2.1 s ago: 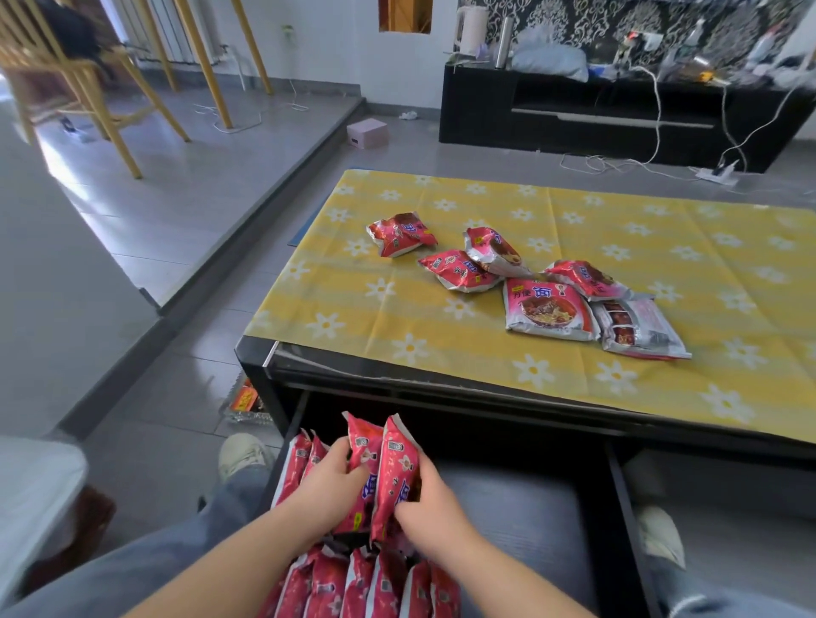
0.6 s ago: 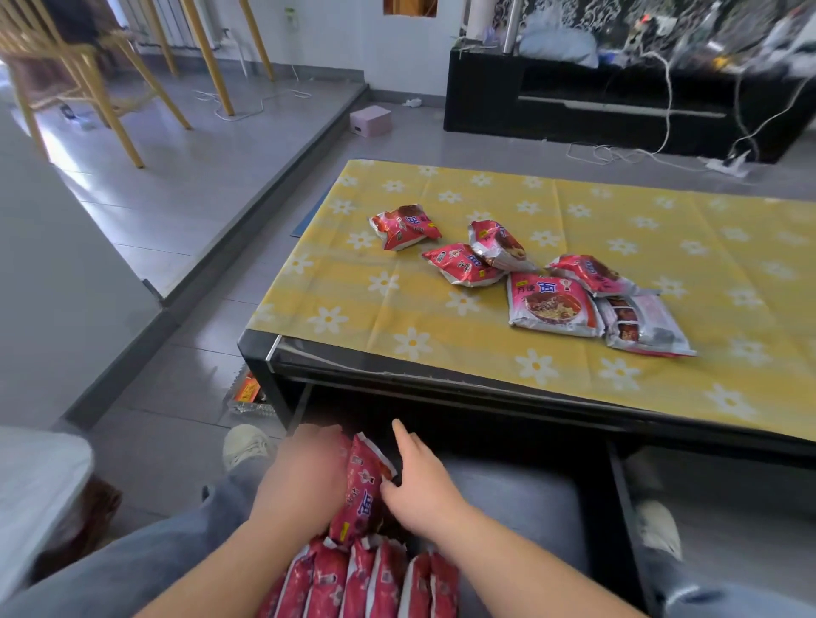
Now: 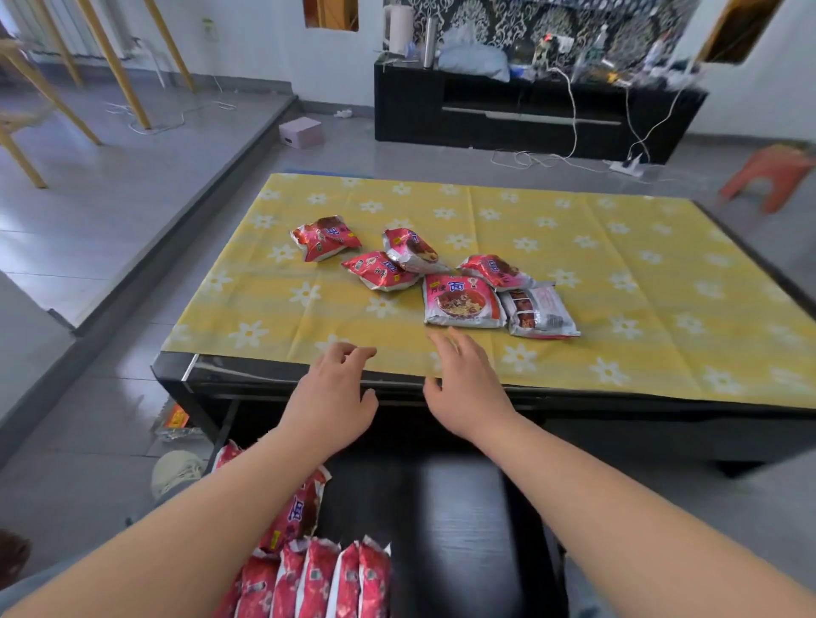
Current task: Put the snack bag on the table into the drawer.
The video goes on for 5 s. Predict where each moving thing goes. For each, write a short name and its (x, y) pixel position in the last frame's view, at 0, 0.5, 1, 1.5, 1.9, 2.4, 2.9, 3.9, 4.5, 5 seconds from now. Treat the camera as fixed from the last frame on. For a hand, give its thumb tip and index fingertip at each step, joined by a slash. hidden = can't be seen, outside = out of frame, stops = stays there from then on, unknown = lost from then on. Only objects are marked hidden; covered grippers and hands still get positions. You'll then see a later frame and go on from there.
pink snack bag: (463, 301) (463, 301) (469, 303) (446, 313) (406, 343) (384, 346) (341, 460) (311, 502) (273, 538) (299, 497)
pink snack bag: (539, 311) (532, 301) (535, 304) (537, 309) (473, 339) (437, 349) (381, 444) (331, 488) (316, 503) (338, 495)
left hand: (371, 386)/(371, 343) (431, 323)/(422, 303) (465, 291)/(440, 302) (444, 306)/(436, 308) (428, 331)/(446, 337) (398, 358)/(384, 336) (343, 406)/(353, 424) (305, 480)/(312, 445) (314, 492)/(306, 451) (320, 463)/(312, 417)
right hand: (430, 375)/(431, 326) (510, 315)/(531, 283) (520, 329)/(523, 301) (565, 304)/(545, 302) (483, 334)/(479, 333) (440, 350)/(454, 335) (387, 459)/(410, 414) (299, 523)/(336, 454) (295, 543)/(337, 455) (349, 466)/(366, 410)

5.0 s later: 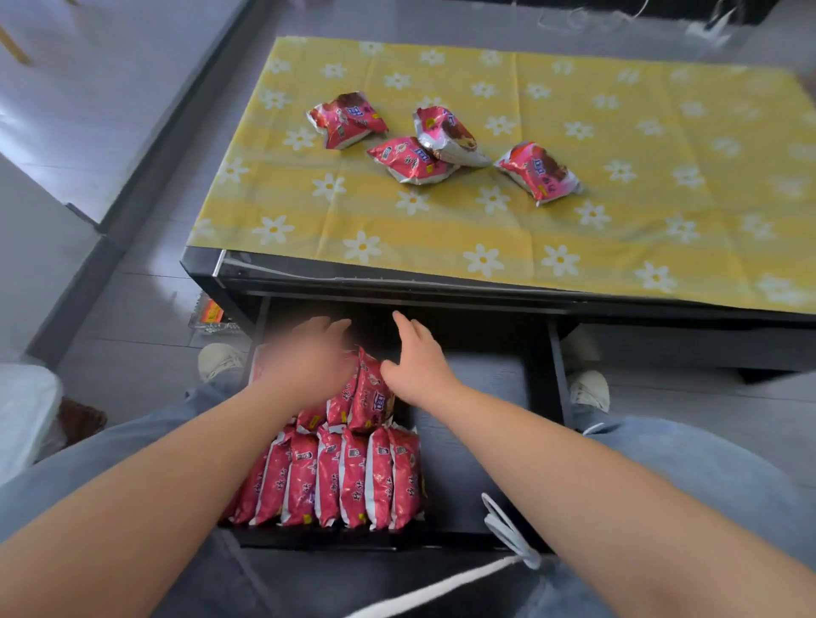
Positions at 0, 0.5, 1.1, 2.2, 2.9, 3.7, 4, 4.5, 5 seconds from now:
pink snack bag: (447, 136) (447, 136) (447, 136) (475, 175) (400, 310) (395, 378) (377, 391) (377, 390) (384, 397)
pink snack bag: (538, 172) (538, 172) (533, 166) (525, 188) (429, 308) (412, 387) (396, 397) (397, 396) (409, 399)
left hand: (356, 357)/(345, 315) (440, 303)/(435, 261) (459, 166)/(430, 145) (469, 179)/(471, 172) (429, 317)/(425, 306) (404, 374)/(388, 366) (392, 362)/(367, 350) (383, 369)/(359, 344) (355, 346)/(328, 309)
right hand: (383, 361)/(398, 310) (477, 296)/(488, 249) (527, 183)/(568, 141) (539, 183)/(549, 167) (419, 331)/(441, 277) (385, 389)/(420, 347) (370, 406)/(412, 352) (372, 406)/(411, 351) (399, 373)/(418, 320)

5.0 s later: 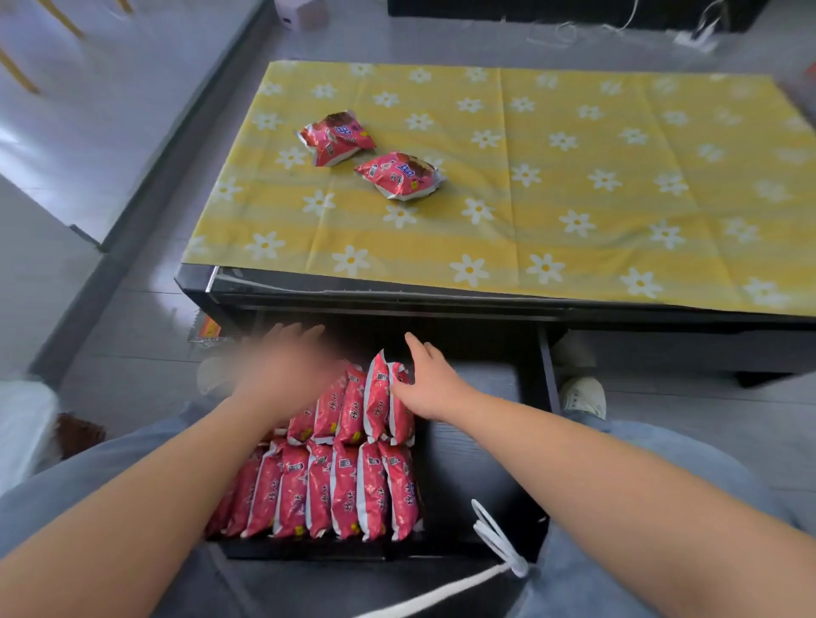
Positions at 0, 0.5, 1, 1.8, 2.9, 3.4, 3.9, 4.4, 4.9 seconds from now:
pink snack bag: (400, 176) (400, 176) (393, 172) (396, 185) (424, 291) (417, 361) (415, 377) (424, 420) (424, 420)
pink snack bag: (335, 138) (335, 138) (335, 138) (344, 143) (391, 311) (380, 367) (361, 369) (388, 378) (397, 365)
left hand: (343, 357)/(318, 321) (377, 294)/(360, 256) (368, 207)/(354, 180) (341, 168)/(325, 136) (377, 288)/(381, 295) (382, 346)/(365, 343) (348, 341)/(354, 348) (385, 352)/(393, 357) (397, 331)/(408, 357)
right hand: (389, 382)/(408, 329) (409, 297)/(410, 254) (392, 197)/(412, 148) (393, 206)/(404, 170) (416, 303)/(418, 272) (405, 360)/(414, 334) (395, 384)/(418, 360) (403, 383)/(395, 319) (382, 414)/(405, 361)

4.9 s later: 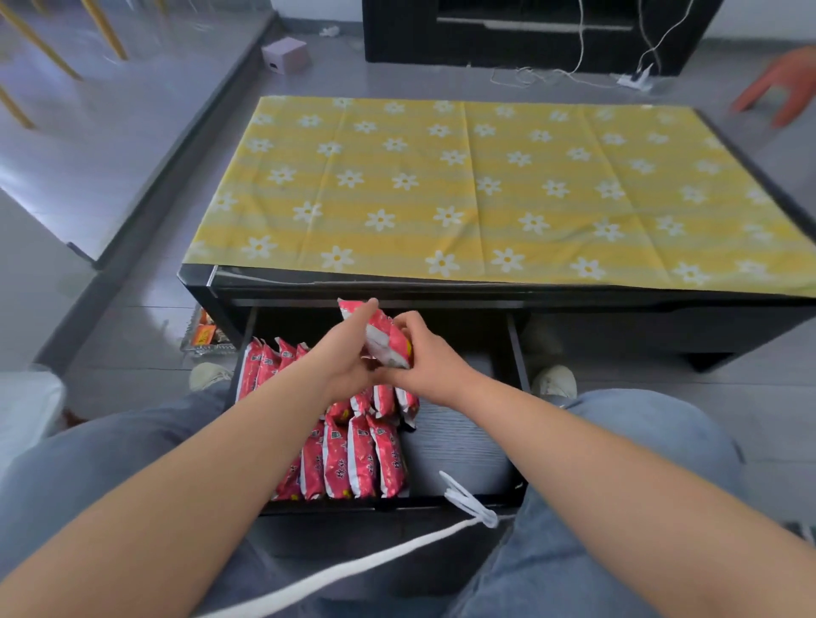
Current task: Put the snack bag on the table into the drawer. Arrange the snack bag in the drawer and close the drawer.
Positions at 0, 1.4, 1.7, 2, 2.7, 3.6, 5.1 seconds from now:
pink snack bag: (407, 401) (401, 368) (393, 375) (392, 371) (399, 369) (399, 380) hidden
pink snack bag: (380, 334) (403, 454) stops
black drawer: (385, 408) (385, 408) (385, 408) (385, 408) (385, 408) (385, 408) (383, 345)
left hand: (379, 302)/(390, 331) (354, 407)/(334, 356) (338, 409)/(318, 369) (340, 366)/(318, 328) (362, 361)/(343, 332) (342, 450)/(342, 400) (243, 336)/(246, 359)
right hand: (368, 371)/(386, 330) (381, 369)/(414, 355) (358, 406)/(397, 362) (362, 386)/(398, 359) (385, 376)/(406, 361) (390, 468)/(406, 402) (506, 331)/(497, 355)

